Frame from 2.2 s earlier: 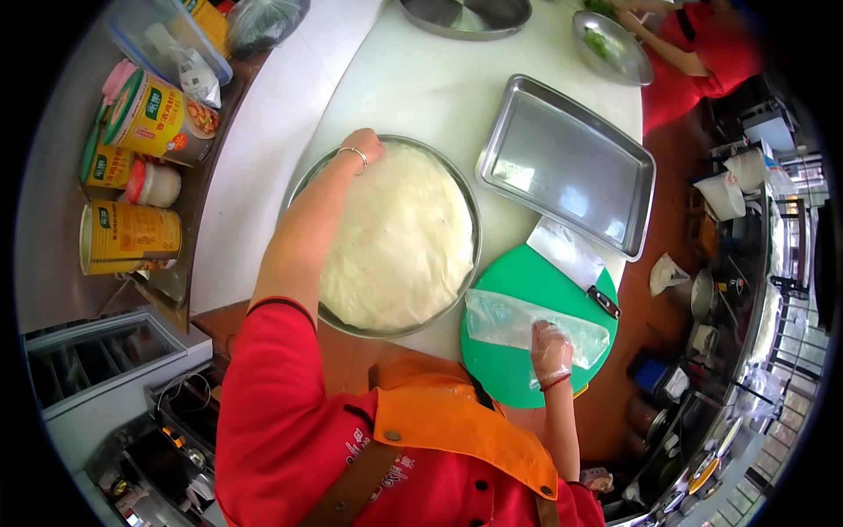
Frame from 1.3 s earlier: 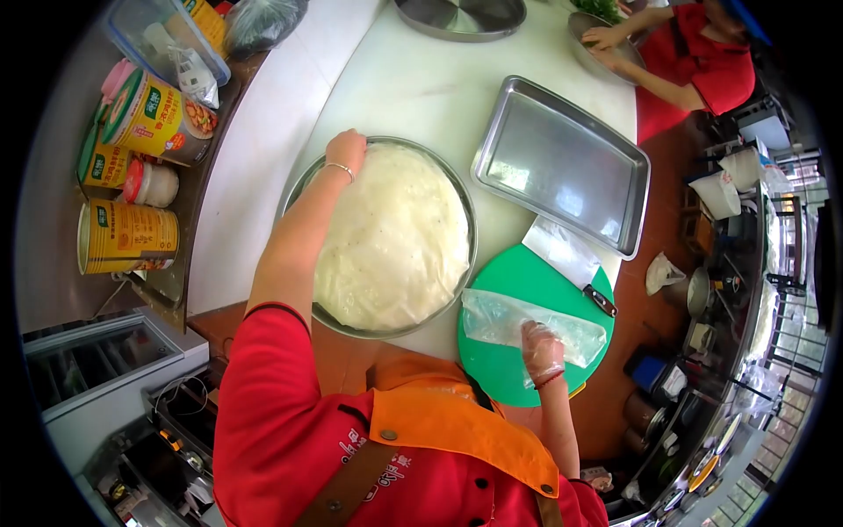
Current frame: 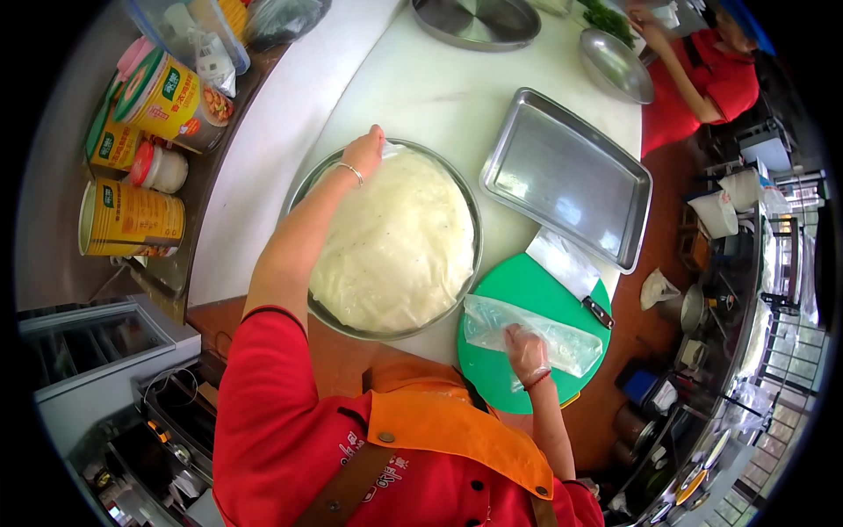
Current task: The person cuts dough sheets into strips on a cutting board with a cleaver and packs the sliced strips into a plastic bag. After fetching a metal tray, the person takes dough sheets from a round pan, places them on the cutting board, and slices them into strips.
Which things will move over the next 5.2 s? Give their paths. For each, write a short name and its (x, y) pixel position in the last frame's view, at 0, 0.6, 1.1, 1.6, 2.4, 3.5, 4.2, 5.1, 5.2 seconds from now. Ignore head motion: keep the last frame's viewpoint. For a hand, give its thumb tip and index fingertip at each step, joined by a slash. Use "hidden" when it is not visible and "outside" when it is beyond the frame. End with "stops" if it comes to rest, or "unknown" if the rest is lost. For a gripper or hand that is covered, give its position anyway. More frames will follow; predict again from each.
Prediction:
thin translucent dough sheet: (393, 240) (371, 232) (373, 240) (403, 316) (385, 283) (560, 395) (548, 358) stops
left hand: (381, 140)/(377, 140) (405, 215)/(402, 212) (334, 211)/(332, 209) (369, 330)/(361, 324) (327, 271)/(319, 261) (433, 350)/(424, 345) (489, 310)/(488, 304) (503, 367)/(526, 342) (502, 362)/(527, 340)
right hand: (507, 335)/(510, 332) (420, 171)/(406, 175) (443, 184)/(442, 182) (460, 261)/(461, 249) (455, 227)/(453, 211) (645, 369)/(643, 363) (609, 348)/(610, 348) (600, 313)/(600, 309) (599, 318)/(600, 314)

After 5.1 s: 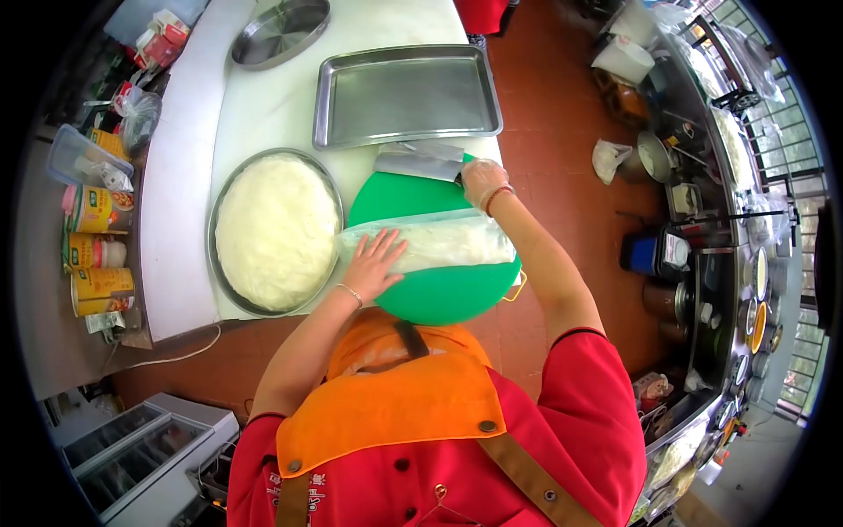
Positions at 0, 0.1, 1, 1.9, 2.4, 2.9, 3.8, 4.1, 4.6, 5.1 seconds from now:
steel cleaver with black handle: (425, 162) (425, 160) (516, 248) (501, 255) (495, 251) (486, 253) (474, 253) (467, 249) (460, 249) (450, 250)
left hand: (401, 277)/(405, 242) (396, 273)/(403, 239) (514, 211)/(517, 204) (496, 215)/(499, 208) (485, 213)/(487, 206) (476, 212)/(478, 208) (461, 217)/(466, 206) (452, 215)/(454, 206) (446, 215)/(449, 205) (434, 219)/(437, 207)
right hand: (473, 179)/(476, 177) (472, 183)/(475, 180) (516, 285)/(525, 290) (501, 290)/(512, 293) (492, 288)/(505, 295) (487, 288)/(500, 294) (474, 285)/(489, 293) (465, 285)/(482, 292) (459, 282)/(476, 288) (447, 279)/(462, 288)

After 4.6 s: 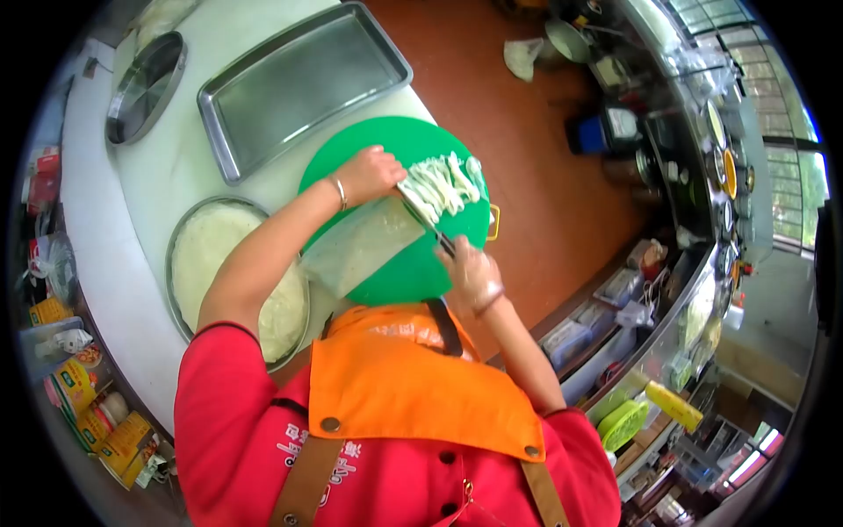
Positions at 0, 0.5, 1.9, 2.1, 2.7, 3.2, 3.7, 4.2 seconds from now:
steel cleaver with black handle: (423, 216) (411, 221) (380, 220) (381, 238) (372, 241) (363, 251) (359, 257) (361, 273)
left hand: (395, 191)/(394, 180) (385, 201)/(382, 188) (355, 206)/(350, 192) (355, 222)/(349, 206) (344, 224)/(340, 214) (335, 229)/(331, 222) (336, 239)/(331, 231) (326, 239)/(324, 236)
right hand: (439, 254)/(458, 251) (425, 256)/(443, 256) (401, 257)/(419, 254) (403, 275)/(421, 268) (393, 278)/(410, 273) (379, 281)/(396, 278) (371, 289)/(390, 280) (390, 313)/(407, 305)

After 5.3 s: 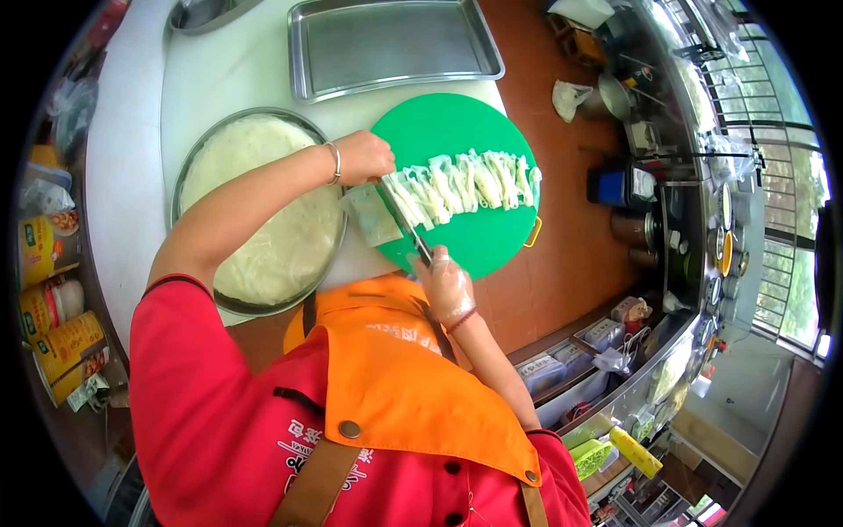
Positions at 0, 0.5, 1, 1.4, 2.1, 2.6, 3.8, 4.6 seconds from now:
steel cleaver with black handle: (399, 216) (395, 228) (418, 197) (488, 179) (454, 190) (439, 196) (420, 206) (444, 191)
thin translucent dough sheet: (371, 213) (371, 213) (371, 213) (369, 224) (409, 237) (406, 200) (406, 200) hidden
pile of sliced dough strips: (462, 184) (462, 184) (462, 184) (463, 181) (494, 179) stops
left hand: (373, 177)/(375, 170) (365, 192)/(366, 186) (357, 188)/(354, 157) (359, 212)/(357, 196) (417, 236)/(419, 228) (384, 174)/(393, 150) (393, 177)/(392, 164) (369, 168)/(356, 138)
right hand: (414, 262)/(432, 264) (410, 273)/(430, 274) (440, 261)/(455, 262) (495, 247)/(503, 245) (481, 249)/(480, 255) (466, 264)/(478, 267) (440, 248)/(458, 249) (468, 264)/(481, 268)

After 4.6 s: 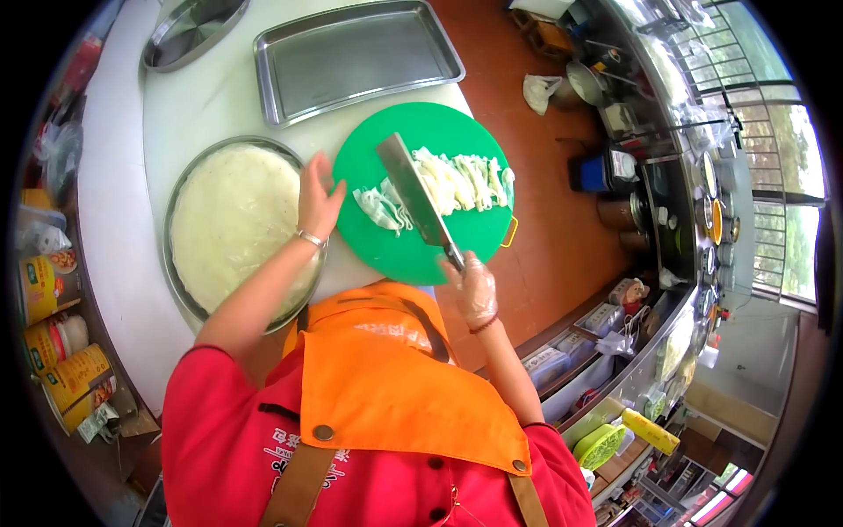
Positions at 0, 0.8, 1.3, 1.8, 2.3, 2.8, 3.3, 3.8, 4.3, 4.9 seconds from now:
steel cleaver with black handle: (415, 196) (491, 200) (458, 199) (348, 87) (364, 90) (413, 146) stops
pile of sliced dough strips: (448, 184) (450, 186) (440, 178) (316, 72) (309, 85) (303, 91) stops
left hand: (341, 183)/(325, 156) (417, 184)/(412, 186) (450, 166)/(426, 165) (325, 61)/(306, 68) (277, 89)/(278, 94) (200, 169)/(198, 174) (200, 171)/(198, 177) (206, 159)/(201, 165) (206, 155)/(208, 159) (202, 163)/(202, 160)
right hand: (445, 262)/(458, 265) (501, 259)/(511, 262) (475, 245)/(477, 250) (368, 130)/(384, 138) (379, 114)/(401, 116) (468, 171)/(475, 162) (434, 185)/(441, 170) (442, 220)/(443, 212) (432, 229)/(436, 228) (423, 235)/(424, 233)

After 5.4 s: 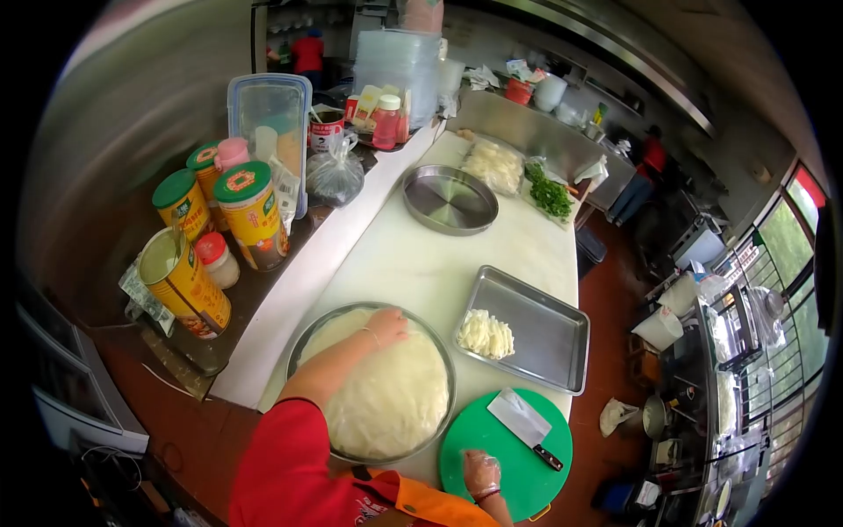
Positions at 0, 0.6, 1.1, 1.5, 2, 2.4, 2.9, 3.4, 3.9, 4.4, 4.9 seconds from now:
thin translucent dough sheet: (379, 390) (381, 386) (381, 395) (376, 380) (356, 393) (354, 424) (371, 405) (363, 414) (491, 465) (505, 458) (504, 468)
left hand: (402, 333)/(399, 326) (412, 338)/(409, 337) (400, 369)/(399, 364) (360, 339)/(364, 331) (316, 339)/(326, 333) (303, 419)/(306, 416) (322, 369)/(325, 356) (319, 372)/(314, 369) (418, 417)/(413, 411) (452, 445)/(458, 443) (480, 439)/(485, 431)
right hand: (467, 458)/(468, 457) (472, 432)/(473, 432) (405, 364)/(402, 354) (410, 356)/(410, 358) (393, 387)/(393, 387) (399, 456)/(395, 454) (417, 400)/(426, 391) (409, 430)/(403, 429) (562, 491)/(557, 486) (565, 485)/(566, 481) (543, 450)/(548, 448)

